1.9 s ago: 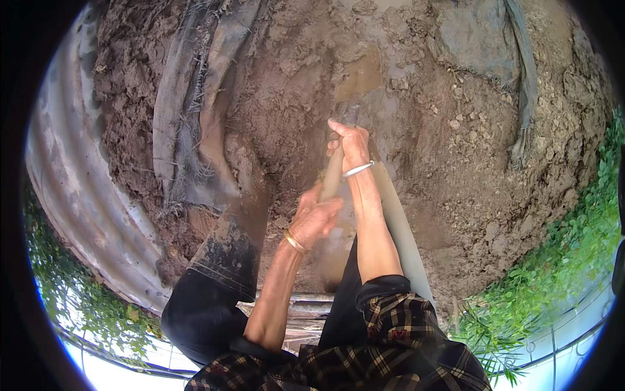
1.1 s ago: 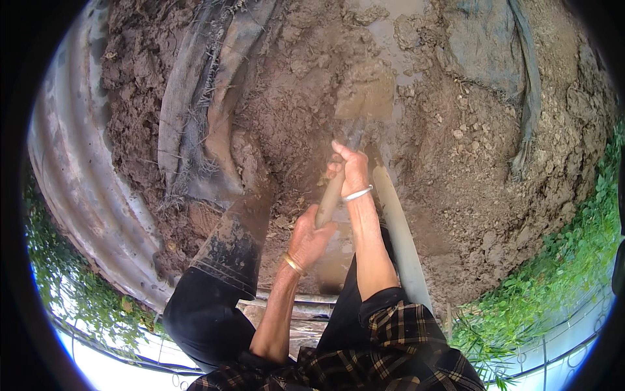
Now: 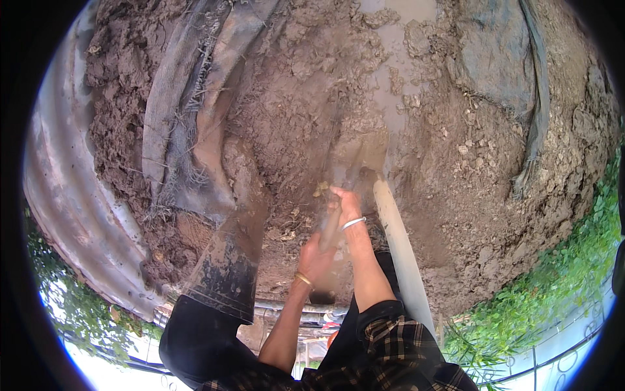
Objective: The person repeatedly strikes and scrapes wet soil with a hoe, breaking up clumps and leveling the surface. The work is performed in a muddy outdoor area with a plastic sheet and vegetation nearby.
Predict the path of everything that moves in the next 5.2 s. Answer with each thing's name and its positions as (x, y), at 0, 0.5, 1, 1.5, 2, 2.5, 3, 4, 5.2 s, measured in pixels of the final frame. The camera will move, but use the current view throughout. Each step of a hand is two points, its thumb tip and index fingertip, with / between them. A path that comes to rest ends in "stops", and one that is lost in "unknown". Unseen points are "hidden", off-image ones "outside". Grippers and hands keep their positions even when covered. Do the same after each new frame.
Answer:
short wooden-handled shovel: (350, 182) (378, 171) (395, 163) (374, 149) (358, 131) (365, 127) (358, 122) (366, 95) (334, 87)
left hand: (332, 247)/(325, 242) (345, 235)/(338, 228) (347, 213)/(345, 207) (342, 205)/(334, 200) (340, 193)/(335, 190) (347, 192)/(341, 193) (337, 189)/(328, 187) (346, 161)/(339, 163) (341, 183)/(327, 184)
right hand: (332, 187)/(331, 187) (358, 170)/(362, 174) (377, 160)/(383, 164) (354, 148)/(359, 151) (340, 131)/(348, 138) (344, 130)/(352, 135) (339, 123)/(345, 128) (347, 98)/(352, 104) (316, 104)/(326, 106)

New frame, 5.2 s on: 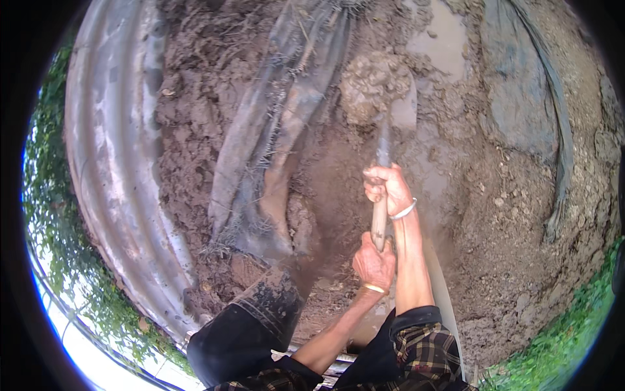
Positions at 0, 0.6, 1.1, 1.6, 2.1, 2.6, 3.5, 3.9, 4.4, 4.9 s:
short wooden-handled shovel: (384, 154) (396, 204) (483, 269) outside hidden (607, 229) (604, 257) (586, 243) (488, 226) (447, 89)
left hand: (389, 239)/(377, 240) (385, 327)/(363, 323) outside/(375, 380) (226, 375)/(221, 358) (290, 349)/(285, 320) (442, 311)/(440, 294) (509, 302)/(504, 294) (499, 302)/(494, 290) (492, 284)/(483, 273) (472, 85)/(451, 76)
right hand: (369, 170)/(377, 171) (367, 238)/(373, 226) (436, 310)/(453, 295) outside unknown

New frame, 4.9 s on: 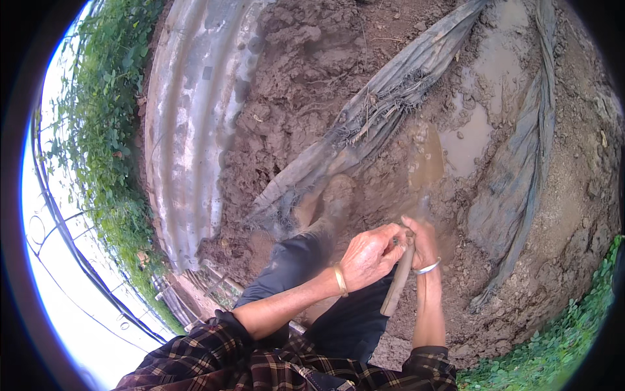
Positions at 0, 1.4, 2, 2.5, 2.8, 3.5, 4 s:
short wooden-handled shovel: (418, 217) (294, 105) (259, 93) (262, 92) (295, 104) (266, 166) (262, 125)
left hand: (400, 248)/(398, 239) (288, 189)/(290, 200) (250, 167)/(255, 182) (261, 166)/(262, 180) (282, 190)/(280, 197) (255, 238)/(254, 247) (255, 195)/(255, 211)
right hand: (405, 216)/(410, 222) (278, 121)/(284, 123) (246, 109)/(252, 113) (253, 106)/(259, 110) (272, 115)/(282, 121) (254, 173)/(258, 176) (252, 142)/(256, 148)

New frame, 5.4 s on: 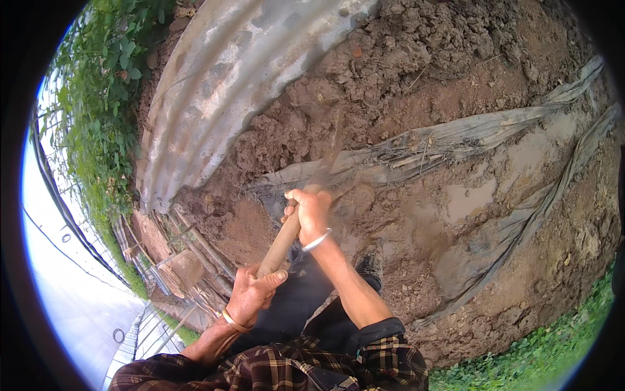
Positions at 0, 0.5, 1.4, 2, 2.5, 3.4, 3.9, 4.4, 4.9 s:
short wooden-handled shovel: (314, 186) (285, 176) (354, 141) (428, 174) (437, 192) (398, 212) (380, 212) (371, 205) (365, 204)
long gray frayed plastic sheet: (415, 153) (415, 153) (415, 153) (399, 152) (399, 167) (407, 156) stops
left hand: (285, 272)/(279, 280) (267, 270)/(258, 275) (292, 262)/(295, 267) (311, 188)/(298, 168) (316, 220)/(313, 214) (421, 272)/(417, 284) (410, 267)/(410, 279) (400, 260)/(399, 272) (394, 273)/(393, 285)
right hand: (289, 194)/(290, 197) (263, 179)/(268, 182) (337, 131)/(351, 134) (419, 198)/(429, 196) (430, 207)/(439, 212) (390, 229)/(396, 229) (376, 229)/(384, 227) (364, 221)/(373, 218) (359, 225)/(366, 225)

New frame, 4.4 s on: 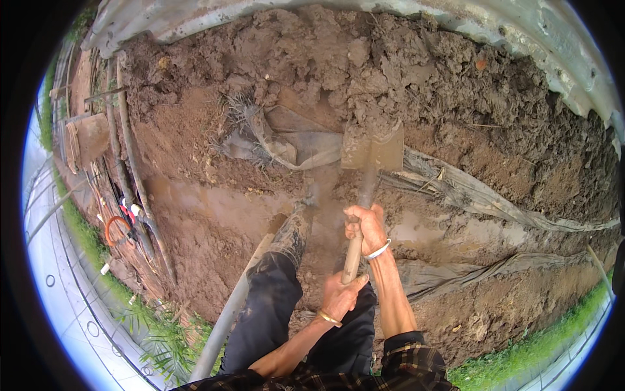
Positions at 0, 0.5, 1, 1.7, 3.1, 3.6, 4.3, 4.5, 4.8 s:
short wooden-handled shovel: (365, 197) (371, 198) (365, 189) (335, 138) (433, 216) (430, 262) (429, 203) (423, 206) (464, 209)
left hand: (367, 275)/(357, 285) (367, 294)/(356, 303) (353, 290)/(338, 302) (294, 249)/(290, 255) (352, 262)/(350, 259) (299, 175)/(295, 153) (349, 220)/(347, 210) (357, 207)/(355, 197) (361, 202)/(358, 192)
right hand: (346, 209)/(355, 211) (348, 217)/(359, 223) (342, 198)/(350, 206) (307, 143)/(319, 144) (418, 233)/(423, 234) (414, 272)/(419, 274) (414, 204)/(414, 208) (408, 205)/(409, 213) (447, 216)/(447, 221)

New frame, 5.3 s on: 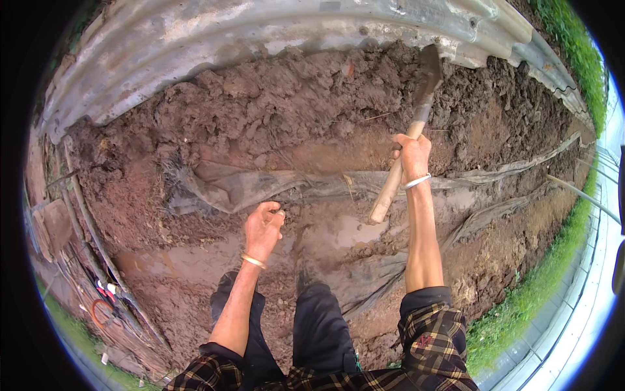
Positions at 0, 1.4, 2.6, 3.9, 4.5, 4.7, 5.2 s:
short wooden-handled shovel: (416, 127) (273, 208) (169, 164) (245, 173) (237, 172) (233, 175) (172, 184)
long gray frayed plastic sheet: (352, 184) (352, 184) (352, 184) (303, 196) (305, 204) (304, 207) (298, 218)
left hand: (281, 213)/(278, 207) (312, 258)/(315, 267) (234, 228)/(239, 236) (218, 230)/(216, 242) (224, 240)/(222, 250) (224, 237)/(222, 247) (227, 238)/(225, 245)
right hand: (394, 139)/(401, 142) (273, 228)/(279, 226) (171, 183)/(179, 176) (254, 183)/(274, 191) (242, 179)/(261, 186) (235, 181)/(250, 188) (171, 183)/(186, 191)

